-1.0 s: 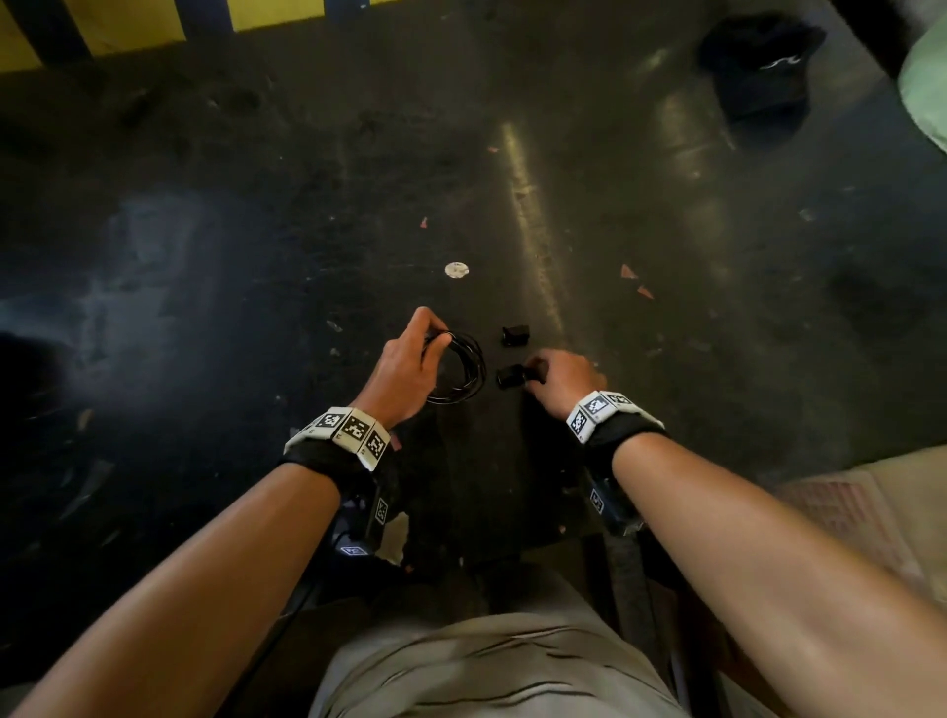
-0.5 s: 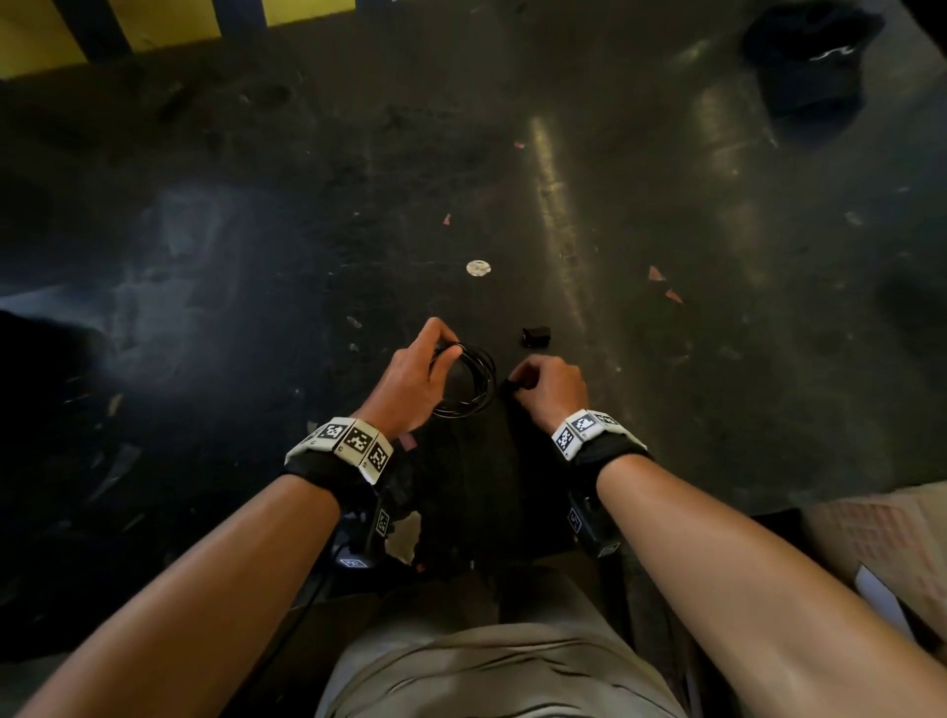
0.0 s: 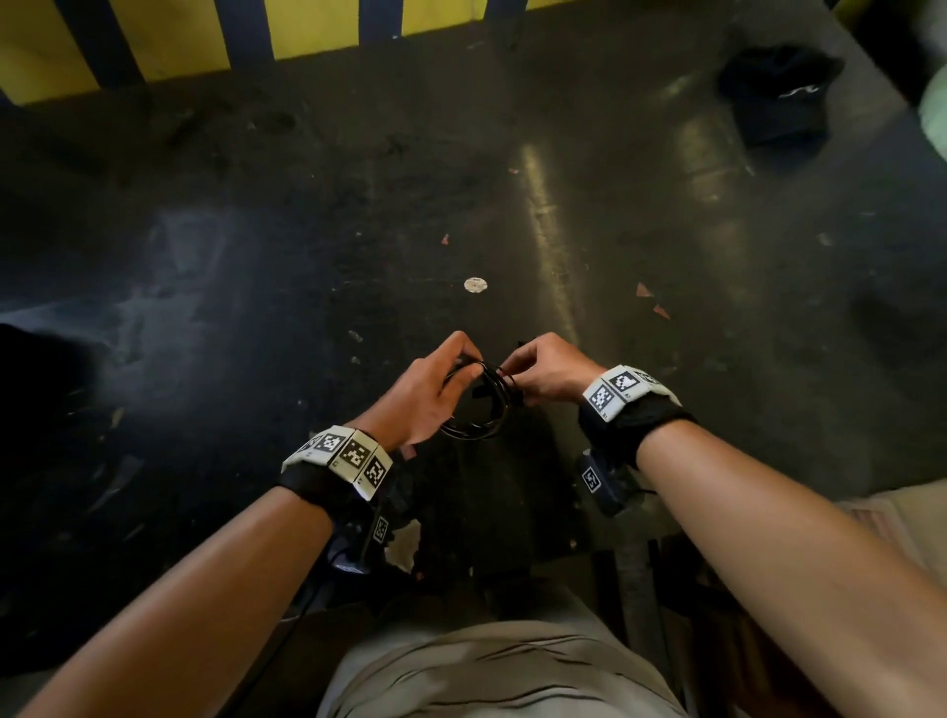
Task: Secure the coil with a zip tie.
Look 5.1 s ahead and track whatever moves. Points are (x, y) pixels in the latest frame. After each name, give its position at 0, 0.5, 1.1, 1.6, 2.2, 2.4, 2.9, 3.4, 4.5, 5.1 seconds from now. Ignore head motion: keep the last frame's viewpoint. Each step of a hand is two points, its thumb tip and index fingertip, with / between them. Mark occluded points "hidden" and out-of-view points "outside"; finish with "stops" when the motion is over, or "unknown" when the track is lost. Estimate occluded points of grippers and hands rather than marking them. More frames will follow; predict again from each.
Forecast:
coiled black cable: (475, 403) (462, 404) (463, 386) (470, 391) (473, 401) (472, 402) (472, 404) (475, 401) (491, 391) (571, 376)
small black cable clip: (499, 383) (492, 377) (481, 371) (488, 371) (485, 382) (486, 385) (485, 388) (494, 389) (510, 381) (600, 368)
left hand: (476, 364)/(478, 365) (460, 368)/(462, 369) (457, 348)/(459, 349) (465, 353)/(468, 353) (472, 362)/(474, 357) (473, 364)/(475, 360) (476, 364)/(475, 361) (485, 367)/(485, 363) (497, 363)/(501, 356) (551, 351)/(549, 349)
right hand: (490, 383)/(496, 383) (484, 346)/(475, 368) (480, 358)/(475, 375) (485, 350)/(477, 376) (487, 379)/(484, 393) (488, 375)/(484, 399) (484, 395)/(482, 398) (486, 411)/(486, 402) (502, 390)/(503, 378) (591, 373)/(585, 350)

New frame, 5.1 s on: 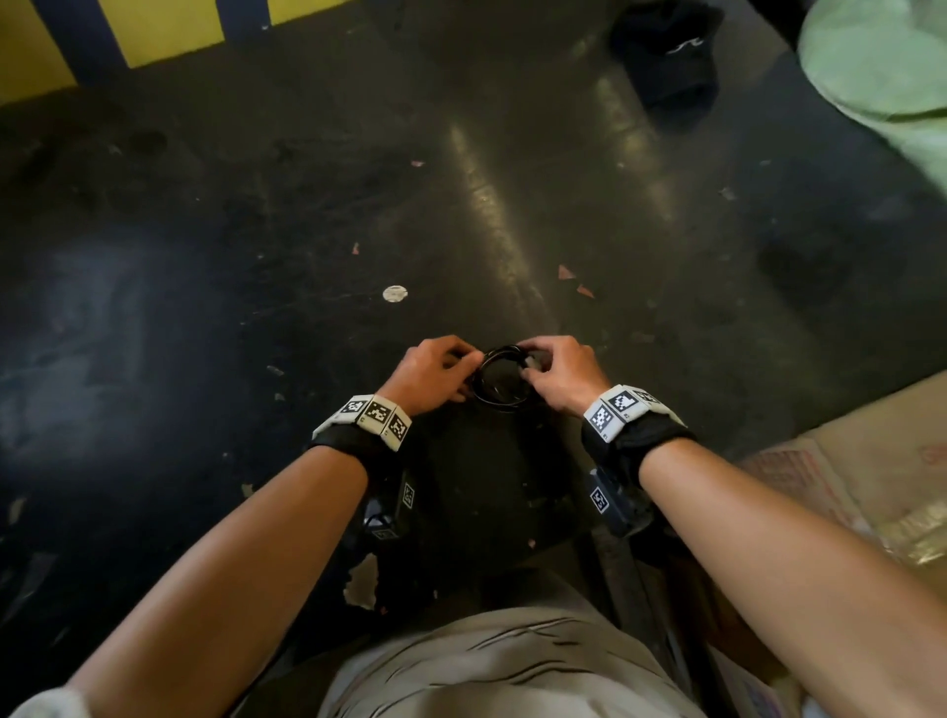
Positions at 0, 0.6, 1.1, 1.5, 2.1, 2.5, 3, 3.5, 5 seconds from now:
coiled black cable: (503, 378) (522, 359) (462, 363) (425, 393) (436, 408) (424, 420) (387, 412) (396, 412) (380, 422)
small black cable clip: (530, 364) (549, 345) (487, 346) (448, 373) (459, 388) (447, 397) (412, 390) (421, 390) (405, 400)
small black cable clip: (458, 359) (463, 356) (393, 386) (359, 434) (359, 436) (361, 451) (340, 436) (343, 457) (365, 448)
left hand: (477, 356)/(477, 353) (453, 350)/(455, 345) (395, 393)/(391, 386) (365, 442)/(349, 426) (363, 446)/(367, 433) (364, 456)/(381, 441) (354, 436)/(343, 431) (357, 450)/(353, 442) (364, 452)/(370, 445)
right hand: (522, 371)/(512, 348) (541, 354)/(532, 328) (482, 356)/(470, 332) (442, 385)/(428, 360) (452, 400)/(437, 375) (438, 409)/(424, 384) (407, 404)/(390, 375) (415, 404)/(398, 378) (399, 410)/(383, 384)

